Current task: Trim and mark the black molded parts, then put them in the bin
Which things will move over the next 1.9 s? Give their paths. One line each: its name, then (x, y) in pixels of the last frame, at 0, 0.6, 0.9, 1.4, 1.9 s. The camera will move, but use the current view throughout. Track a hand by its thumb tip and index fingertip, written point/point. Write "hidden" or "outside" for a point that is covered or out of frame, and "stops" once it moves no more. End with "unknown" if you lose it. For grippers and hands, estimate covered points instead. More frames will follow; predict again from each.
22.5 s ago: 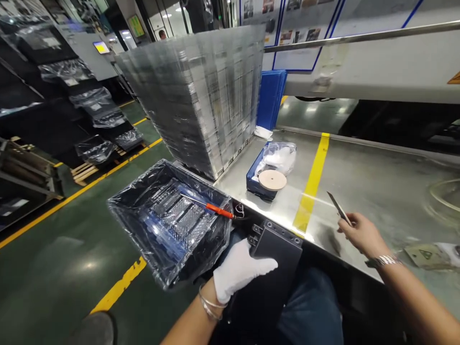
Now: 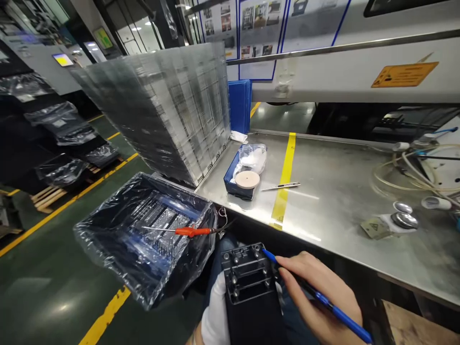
blue marker pen: (316, 295) (309, 295) (304, 299) (285, 289) (279, 304)
right hand: (283, 271)/(273, 263) (276, 273)/(265, 268) (272, 278)/(261, 274) (255, 272)/(246, 267) (258, 291)/(247, 288)

